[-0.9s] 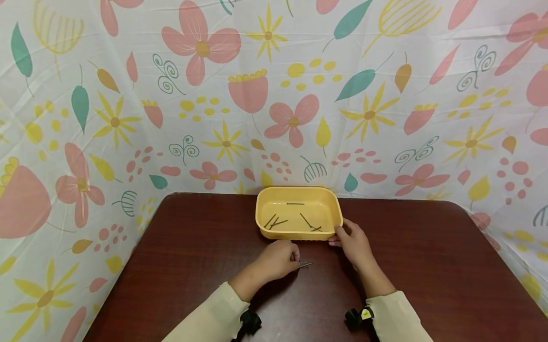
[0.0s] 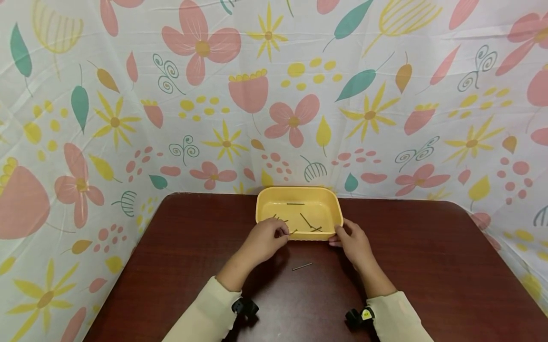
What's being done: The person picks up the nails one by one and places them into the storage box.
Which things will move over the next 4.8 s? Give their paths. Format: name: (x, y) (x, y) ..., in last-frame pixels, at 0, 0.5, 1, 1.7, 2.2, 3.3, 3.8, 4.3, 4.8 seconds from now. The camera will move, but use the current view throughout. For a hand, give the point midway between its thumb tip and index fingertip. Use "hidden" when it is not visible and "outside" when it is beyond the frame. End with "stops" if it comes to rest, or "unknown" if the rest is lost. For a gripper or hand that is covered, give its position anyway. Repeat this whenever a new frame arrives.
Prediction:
thin dark metal nail: (291, 234) (281, 217) (273, 212) (270, 211) (292, 216) stops
left hand: (298, 238) (288, 222) (281, 215) (278, 215) (277, 203) (289, 210) (307, 241) (316, 261) (312, 267)

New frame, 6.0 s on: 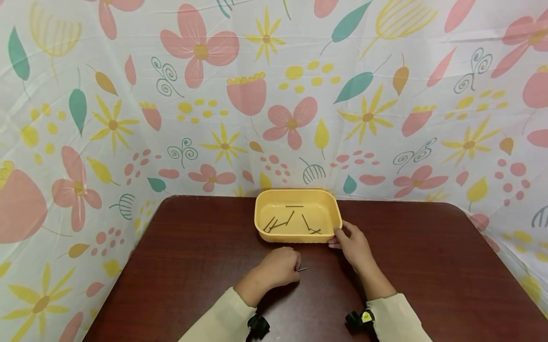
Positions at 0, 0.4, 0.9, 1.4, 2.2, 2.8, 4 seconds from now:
thin dark metal nail: (301, 270) (301, 270) (298, 257) (288, 235) (268, 213) hidden (297, 217)
left hand: (303, 274) (304, 274) (302, 261) (293, 239) (276, 218) (275, 211) unknown

